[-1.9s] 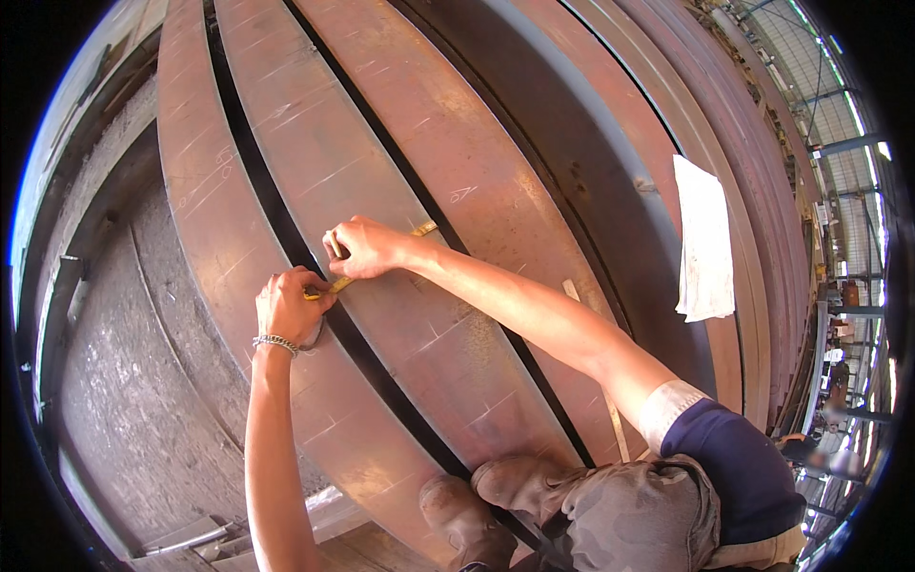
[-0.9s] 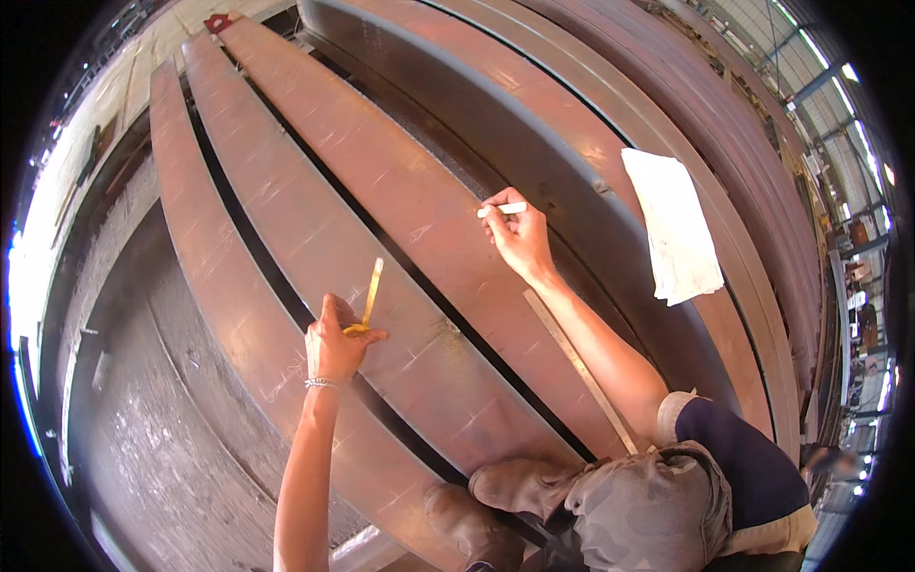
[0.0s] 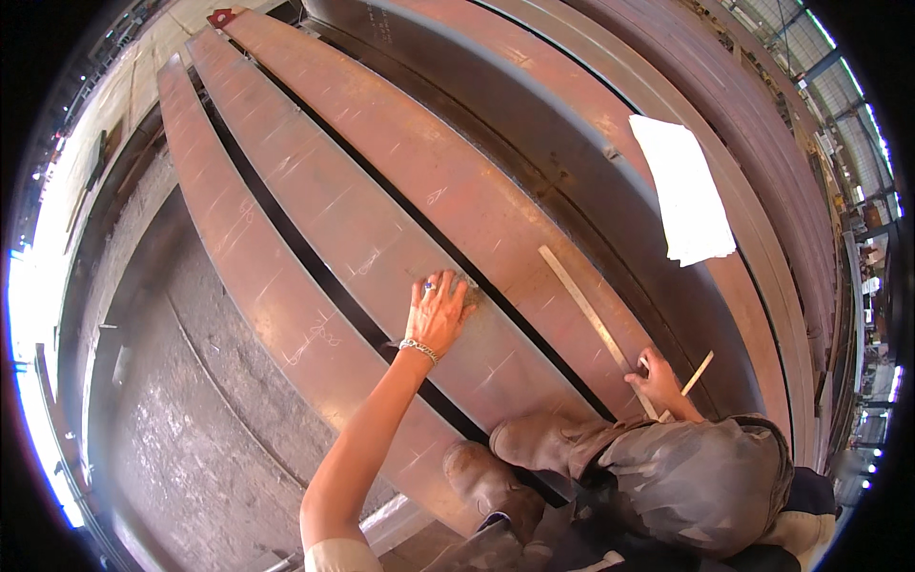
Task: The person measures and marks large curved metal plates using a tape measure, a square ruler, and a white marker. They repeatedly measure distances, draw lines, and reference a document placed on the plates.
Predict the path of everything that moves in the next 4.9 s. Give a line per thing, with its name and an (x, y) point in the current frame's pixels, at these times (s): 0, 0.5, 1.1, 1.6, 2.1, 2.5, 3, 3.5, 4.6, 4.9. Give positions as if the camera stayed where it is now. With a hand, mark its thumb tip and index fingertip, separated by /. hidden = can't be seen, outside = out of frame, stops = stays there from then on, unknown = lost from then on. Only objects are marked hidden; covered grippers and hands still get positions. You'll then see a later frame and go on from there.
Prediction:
L-shaped metal square ruler: (616, 352) (616, 352) (629, 363) (646, 382) (649, 383) (686, 349) (717, 313) (692, 271) (711, 147) (722, 113)
white chalk marker stick: (643, 363) (628, 364) (624, 381) (621, 395) hidden hidden hidden (742, 309) (691, 343) (691, 354)
left hand: (469, 307)/(462, 285) (469, 341)/(473, 319) (453, 304)/(461, 285) (539, 260)/(545, 247) (590, 345)/(606, 323) (617, 291)/(619, 274) (633, 293)/(624, 279) (646, 250)/(617, 244) (703, 132)/(651, 94) (709, 91)/(652, 46)
right hand: (626, 379)/(641, 361) (612, 380)/(628, 356) (605, 375)/(621, 354) (618, 413)/(628, 392) (614, 410)/(624, 393) (660, 328)/(671, 317) (688, 298)/(697, 282) (739, 308)/(738, 314) (680, 334)/(674, 343) (681, 346)/(679, 355)

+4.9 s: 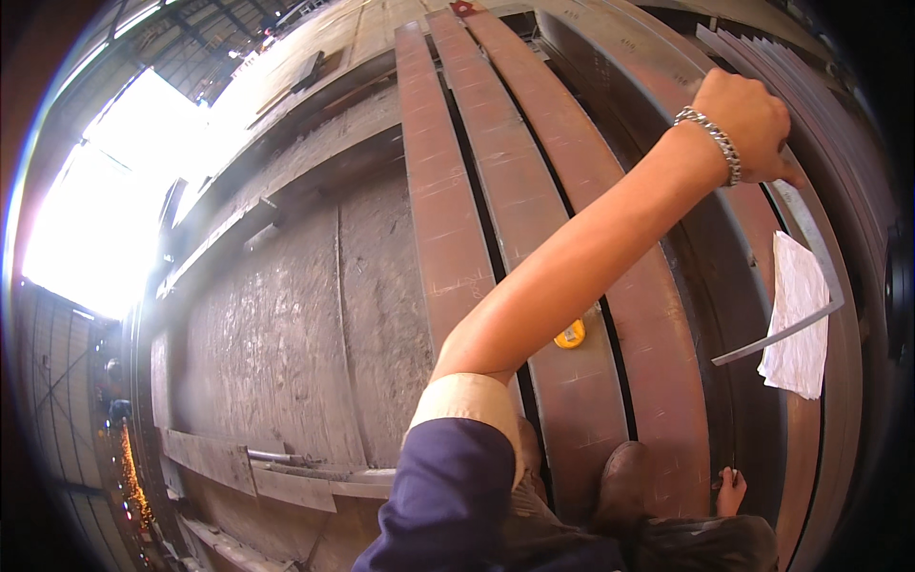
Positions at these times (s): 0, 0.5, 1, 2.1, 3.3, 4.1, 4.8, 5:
L-shaped metal square ruler: (793, 207) (764, 190) (751, 271) (682, 360) (677, 347) (664, 340) stops
white chalk marker stick: (733, 479) (734, 472) hidden (695, 421) (692, 401) (679, 420) stops
left hand: (792, 190)/(758, 145) (769, 184)/(728, 147) (750, 263)/(744, 233) (666, 312)/(663, 306) (655, 292)/(657, 285) stops
right hand: (729, 466)/(723, 475) (732, 460)/(724, 469) (738, 399)/(734, 390) (685, 410)/(697, 414) (687, 396)/(696, 397) (682, 426)/(678, 424) (679, 420)/(672, 419) (679, 420)/(672, 420)

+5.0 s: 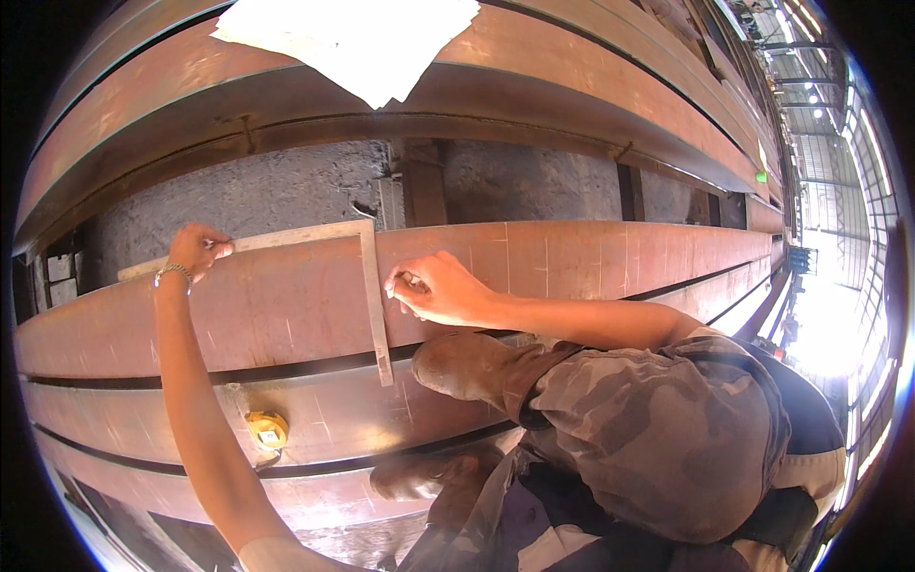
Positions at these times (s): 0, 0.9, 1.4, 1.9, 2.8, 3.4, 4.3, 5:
L-shaped metal square ruler: (297, 235) (298, 233) (299, 232) (298, 233) (109, 201) (324, 171) (350, 162) (345, 195)
white chalk marker stick: (392, 289) (380, 262) (378, 293) (392, 273) (437, 164) (348, 181) (352, 218) hidden
left hand: (227, 250)/(223, 242) (229, 246)/(224, 238) (229, 247)/(225, 238) (225, 249)/(220, 239) (109, 285)/(115, 282) (355, 210)/(359, 216) (375, 246)/(383, 238) unknown
right hand: (393, 286)/(391, 288) (379, 269)/(379, 267) (380, 302)/(378, 299) (394, 264)/(396, 277) (438, 163)/(421, 167) (399, 256)/(372, 218) (367, 201)/(364, 187) (367, 192)/(374, 199)

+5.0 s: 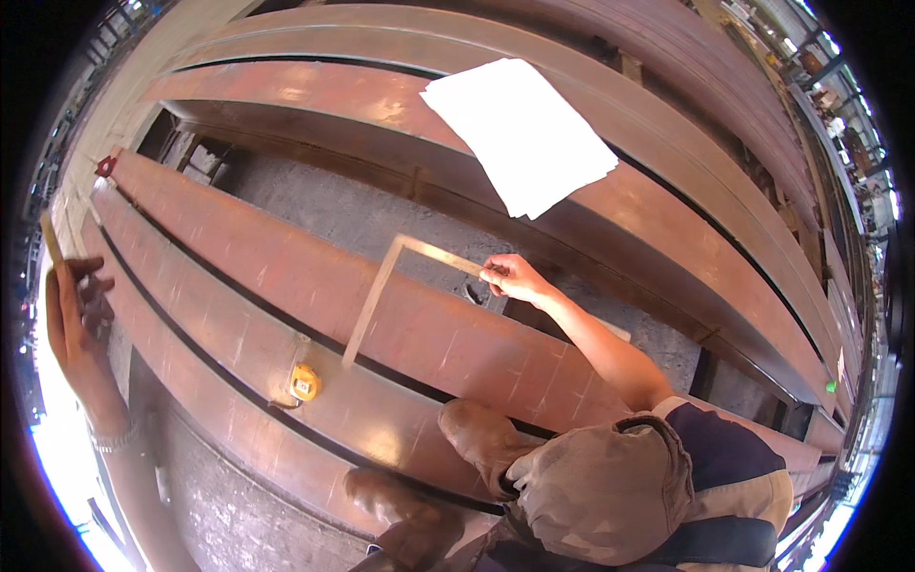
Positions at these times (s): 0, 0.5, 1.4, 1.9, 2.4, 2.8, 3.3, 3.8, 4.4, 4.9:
L-shaped metal square ruler: (465, 266) (463, 290) (481, 300) (486, 299) (483, 302) (481, 301) (478, 302) (478, 299) (426, 273) (419, 266)
white chalk marker stick: (53, 246) (166, 299) (304, 341) (310, 338) (338, 317) (388, 297) hidden hidden (285, 314) (286, 307)
left hand: (69, 275)/(84, 254) (75, 425)/(85, 416) (305, 352)/(307, 348) (311, 349)/(313, 346) (336, 331)/(333, 322) (382, 308)/(382, 300) (380, 322)/(381, 318) (344, 345)/(343, 345) (281, 321)/(280, 316) (283, 316)/(282, 311)
right hand: (481, 272)/(483, 280) (478, 300)/(483, 294) (500, 310)/(500, 302) (503, 310)/(505, 302) (501, 309)/(501, 302) (499, 311)/(498, 302) (498, 311)/(497, 302) (497, 309)/(497, 302) (445, 284)/(446, 276) (439, 278)/(441, 271)

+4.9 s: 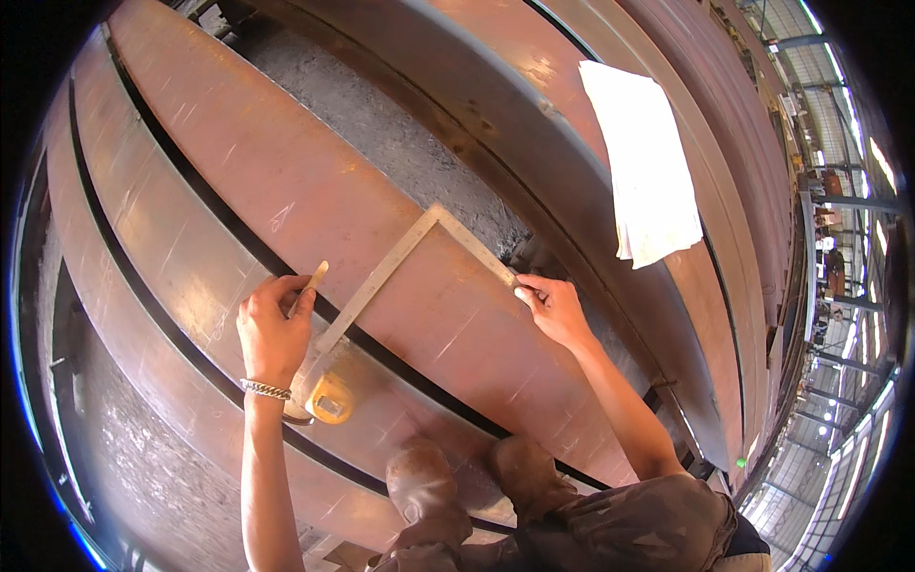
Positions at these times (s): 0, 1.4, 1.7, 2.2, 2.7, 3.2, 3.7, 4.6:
L-shaped metal square ruler: (495, 265) (494, 268) (492, 266) (493, 268) (491, 264) (455, 230) (437, 206) (447, 205)
white chalk marker stick: (315, 280) (393, 239) (396, 235) (352, 265) (310, 295) (250, 261) (170, 267) (180, 293)
left hand: (309, 293)/(306, 283) (381, 252)/(382, 244) (387, 248)/(389, 240) (355, 289)/(357, 286) (302, 305)/(301, 295) (244, 273)/(241, 266) (168, 281)/(166, 275) (176, 308)/(179, 301)
right hand: (519, 291)/(518, 279) (519, 294)/(518, 282) (519, 294)/(517, 282) (518, 294)/(516, 282) (516, 290)/(515, 279) (476, 250)/(478, 239) (456, 225)/(457, 214) (466, 228)/(470, 216)

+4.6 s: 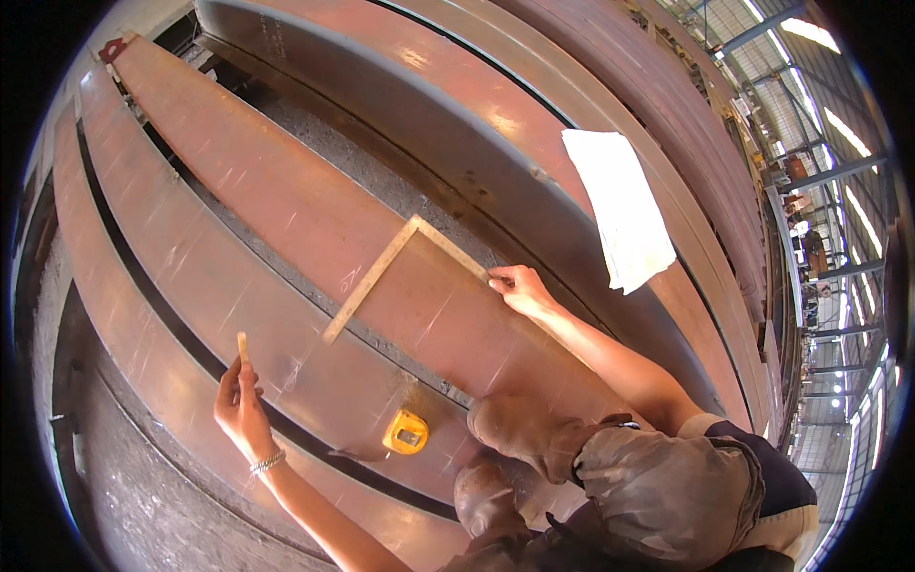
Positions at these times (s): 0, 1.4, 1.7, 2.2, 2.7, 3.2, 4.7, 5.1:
white chalk marker stick: (243, 349) (278, 320) (365, 245) (382, 242) (360, 268) (338, 295) (309, 275) (387, 225)
left hand: (243, 363)/(239, 358) (281, 329)/(275, 326) (353, 257)/(351, 249) (373, 250)/(375, 245) (357, 273)/(361, 266) (324, 307)/(327, 301) (303, 282)/(301, 280) (374, 232)/(378, 228)

